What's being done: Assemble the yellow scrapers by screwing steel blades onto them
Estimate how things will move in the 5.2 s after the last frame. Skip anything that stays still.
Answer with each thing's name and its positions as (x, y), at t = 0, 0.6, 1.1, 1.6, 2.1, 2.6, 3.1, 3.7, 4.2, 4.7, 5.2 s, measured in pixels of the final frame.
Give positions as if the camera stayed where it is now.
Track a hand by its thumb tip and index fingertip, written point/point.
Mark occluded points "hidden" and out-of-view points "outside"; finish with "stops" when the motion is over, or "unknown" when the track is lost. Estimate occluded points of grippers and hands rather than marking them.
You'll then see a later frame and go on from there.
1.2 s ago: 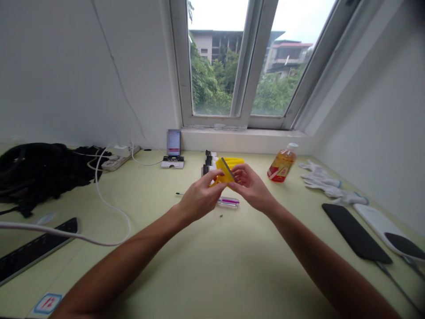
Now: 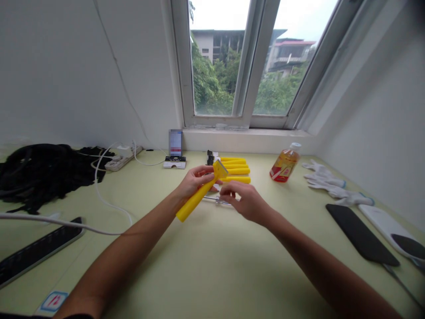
yellow scraper with steel blade: (203, 191) (210, 206) (210, 210) (210, 213) (211, 216) (213, 219) (215, 221) (197, 190) (183, 183) (188, 187) (191, 192)
screwdriver with clear purple handle: (217, 200) (217, 200) (217, 200) (217, 200) (217, 200) (217, 200) (217, 200) (217, 200) (218, 195) (237, 180) (262, 160)
left hand: (217, 176)/(216, 171) (226, 190)/(227, 183) (229, 196)/(230, 189) (233, 199)/(230, 191) (236, 203)/(230, 193) (236, 202)/(230, 194) (236, 201)/(232, 194) (212, 172)/(207, 168) (196, 160)/(190, 157) (201, 165)/(196, 163) (208, 170)/(201, 167)
right hand: (222, 199)/(222, 200) (232, 185)/(235, 184) (234, 191)/(234, 182) (234, 191)/(237, 189) (233, 193)/(238, 192) (235, 195)/(238, 194) (233, 193)/(238, 194) (237, 185)/(234, 181) (229, 200)/(224, 194) unknown

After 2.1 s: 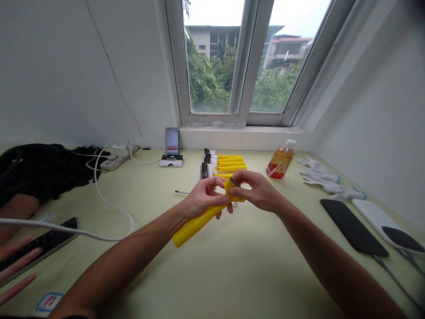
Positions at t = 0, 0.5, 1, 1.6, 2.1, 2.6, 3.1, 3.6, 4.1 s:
yellow scraper with steel blade: (207, 214) (208, 216) (211, 219) (193, 189) (178, 181) (184, 185) (187, 190) stops
screwdriver with clear purple handle: (185, 193) (185, 193) (185, 193) (185, 193) (213, 191) (228, 177) (251, 156) (254, 156) (255, 157)
left hand: (231, 200)/(225, 190) (231, 199)/(226, 191) (231, 198)/(227, 191) (208, 170)/(203, 166) (191, 158)/(186, 155) (197, 163)/(191, 161) (204, 168)/(197, 165) stops
right hand: (228, 190)/(233, 189) (230, 192)/(234, 191) (229, 190)/(233, 191) (233, 182)/(230, 178) (225, 197)/(220, 192) unknown

